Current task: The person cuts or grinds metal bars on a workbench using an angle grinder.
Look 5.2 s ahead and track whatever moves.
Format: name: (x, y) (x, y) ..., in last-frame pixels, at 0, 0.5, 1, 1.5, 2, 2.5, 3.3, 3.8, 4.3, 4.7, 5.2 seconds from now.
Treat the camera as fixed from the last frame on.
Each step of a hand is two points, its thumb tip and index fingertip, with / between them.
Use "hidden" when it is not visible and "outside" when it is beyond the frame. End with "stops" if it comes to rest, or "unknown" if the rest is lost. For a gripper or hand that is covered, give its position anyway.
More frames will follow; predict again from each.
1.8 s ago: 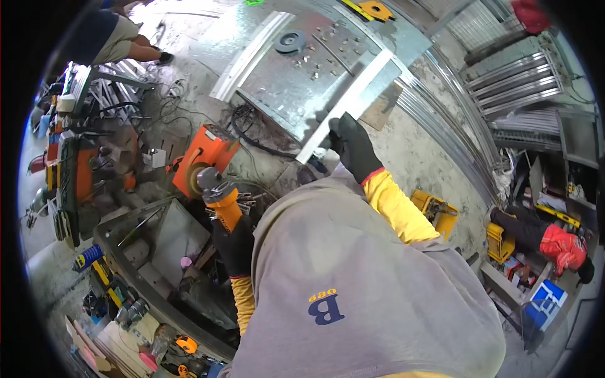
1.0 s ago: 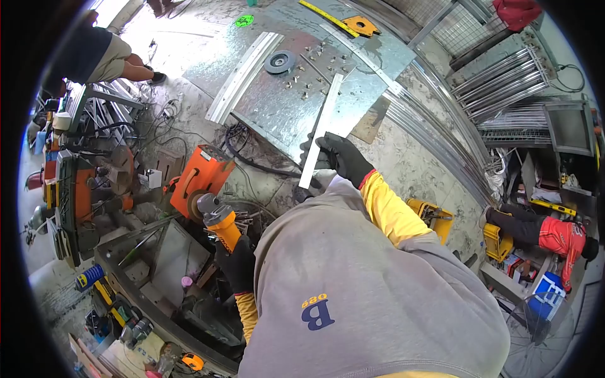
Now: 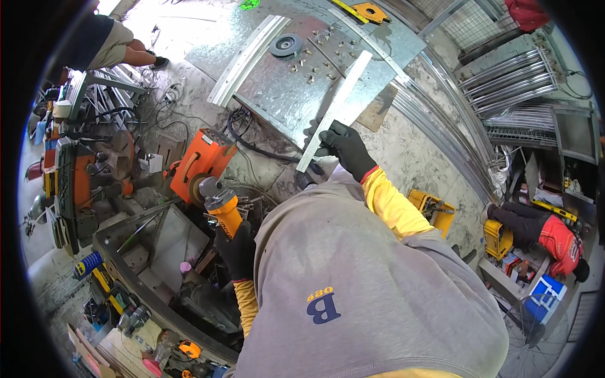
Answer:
orange angle grinder: (221, 207) (223, 208) (222, 209) (222, 207) (222, 207) (222, 207) (221, 208) (218, 207) (194, 228) (178, 212) (170, 195)
flat metal bar: (335, 109) (333, 108) (331, 108) (329, 107) (328, 107) (328, 107) (326, 110) (306, 98) (230, 51) (225, 49) (224, 49)
left hand: (242, 222)/(237, 226) (243, 224)/(238, 225) (242, 223)/(238, 224) (241, 222)/(237, 224) (243, 222)/(237, 226) (242, 222)/(237, 224) (240, 222)/(235, 224) (246, 220)/(242, 220) (221, 231)/(216, 233) (196, 217)/(194, 220) (183, 202)/(183, 202)
right hand: (324, 133)/(315, 126) (323, 134)/(314, 124) (320, 137)/(311, 126) (318, 138)/(310, 127) (318, 137)/(310, 126) (318, 136)/(310, 126) (318, 136)/(310, 129) (302, 120)/(297, 117) (223, 61)/(224, 64) (219, 55)/(220, 61) (221, 100)/(218, 116)

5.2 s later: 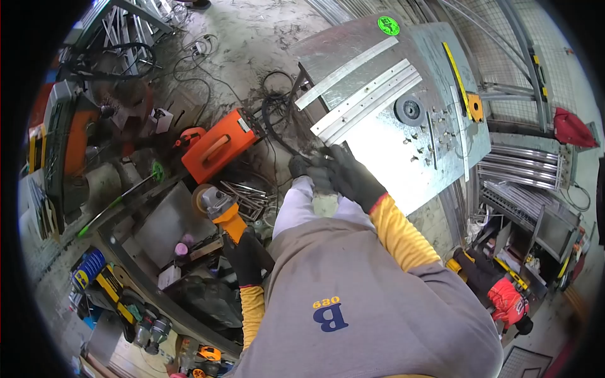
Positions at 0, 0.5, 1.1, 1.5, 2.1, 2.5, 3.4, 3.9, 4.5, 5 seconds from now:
flat metal bar: (373, 110) (389, 119) (399, 127) (394, 120) (360, 85) (354, 80) stops
flat metal bar: (369, 104) (369, 104) (369, 104) (369, 104) (369, 104) (369, 104) (385, 117) (390, 127) (389, 108) (357, 85)
right hand: (335, 145)/(319, 155) (357, 161)/(346, 160) (391, 159)/(377, 159) (363, 161)/(359, 158) (330, 125)/(328, 126) (341, 148)/(332, 150) (357, 160)/(352, 165) (370, 155)/(355, 168) (355, 153)/(343, 155) (316, 118)/(314, 145)

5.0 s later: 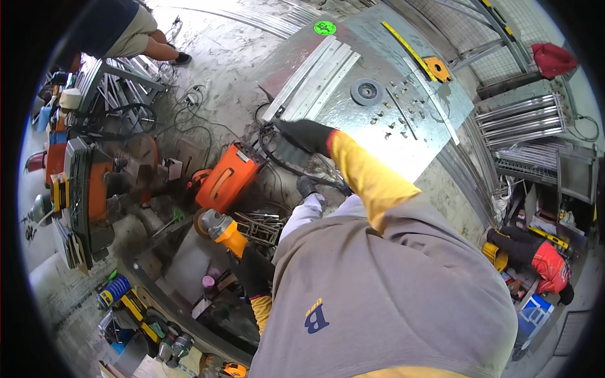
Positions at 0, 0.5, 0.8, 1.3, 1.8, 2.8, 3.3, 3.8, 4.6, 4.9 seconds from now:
orange angle grinder: (227, 232) (227, 229) (227, 228) (231, 216) (261, 198) (314, 254) (314, 236) (346, 243) (360, 242) (361, 240)
flat metal bar with holes: (319, 90) (319, 90) (335, 101) (344, 129) stops
flat metal bar with holes: (327, 94) (327, 94) (345, 102) (368, 116) (409, 169) (407, 183) (395, 182) (383, 205) stops
left hand: (249, 244)/(244, 242) (251, 241)/(249, 240) (252, 243)/(249, 242) (259, 235)/(250, 233) (280, 220)/(279, 218) (332, 269)/(328, 264) (331, 262)/(325, 255) (354, 265)/(339, 248) (362, 261)/(349, 241) (363, 260)/(351, 238)
right hand: (275, 123)/(281, 146) (289, 134)/(287, 135) (324, 147)/(323, 151) (376, 170)/(367, 165) (429, 219)/(422, 215) (440, 184)/(424, 184) (410, 200)/(404, 200) (398, 222)/(391, 217) (389, 220)/(383, 212) (388, 218)/(384, 207)

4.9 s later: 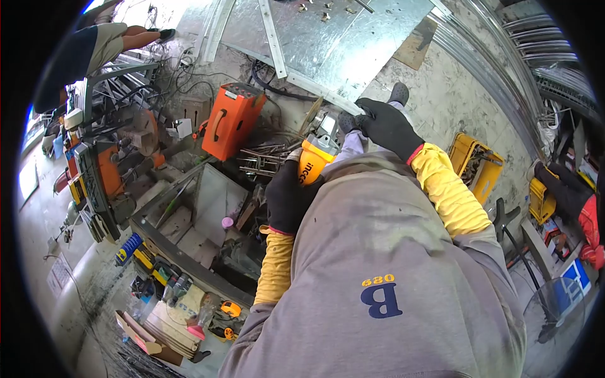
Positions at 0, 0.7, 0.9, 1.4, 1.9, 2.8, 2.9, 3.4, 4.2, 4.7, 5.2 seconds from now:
orange angle grinder: (316, 151) (320, 146) (320, 145) (321, 145) (321, 145) (322, 144) (322, 143) (323, 142) (325, 139) stops
left hand: (324, 177)/(299, 149) (326, 173)/(304, 147) (327, 172)/(305, 147) (329, 173)/(305, 147) (328, 172)/(306, 148) (326, 173)/(303, 146) (328, 173)/(303, 145) (328, 172)/(304, 144) (330, 172)/(304, 142) stops

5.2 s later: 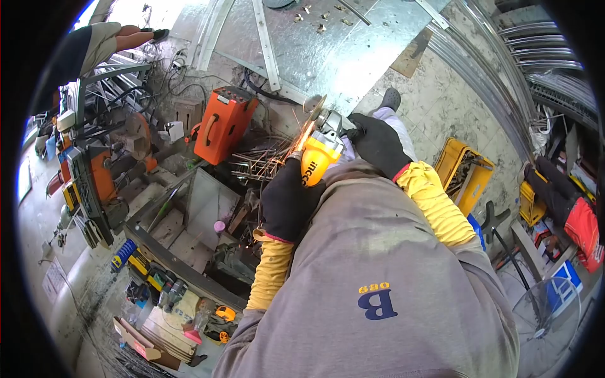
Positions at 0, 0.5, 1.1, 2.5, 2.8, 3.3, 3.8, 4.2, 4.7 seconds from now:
orange angle grinder: (320, 151) (319, 153) (283, 166) (311, 167) (314, 164) (312, 166) (312, 166) (313, 162) (317, 161)
flat metal bar with holes: (337, 115) (337, 115) (349, 107) (334, 100) (317, 105) (323, 105) (327, 100) (323, 101) (322, 101)
left hand: (325, 183)/(302, 156) (323, 186)/(300, 159) (300, 195)/(273, 174) (317, 193)/(292, 166) (319, 191)/(296, 164) (317, 193)/(294, 167) (317, 192)/(294, 167) (318, 187)/(295, 162) (319, 185)/(299, 159)
right hand: (352, 132)/(351, 119) (350, 131)/(348, 121) (357, 115)/(356, 124) (374, 135)/(365, 128) (363, 140)/(357, 122) (367, 134)/(360, 125) (362, 135)/(360, 114) (354, 136)/(353, 116) (351, 136)/(350, 117)

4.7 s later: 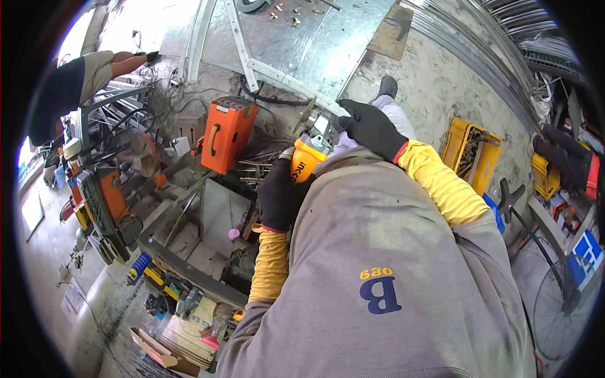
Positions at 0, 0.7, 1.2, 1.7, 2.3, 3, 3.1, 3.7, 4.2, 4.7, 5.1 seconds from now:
orange angle grinder: (310, 148) (313, 147) (314, 147) (314, 147) (316, 146) (316, 145) (316, 145) (318, 144) (319, 142) stops

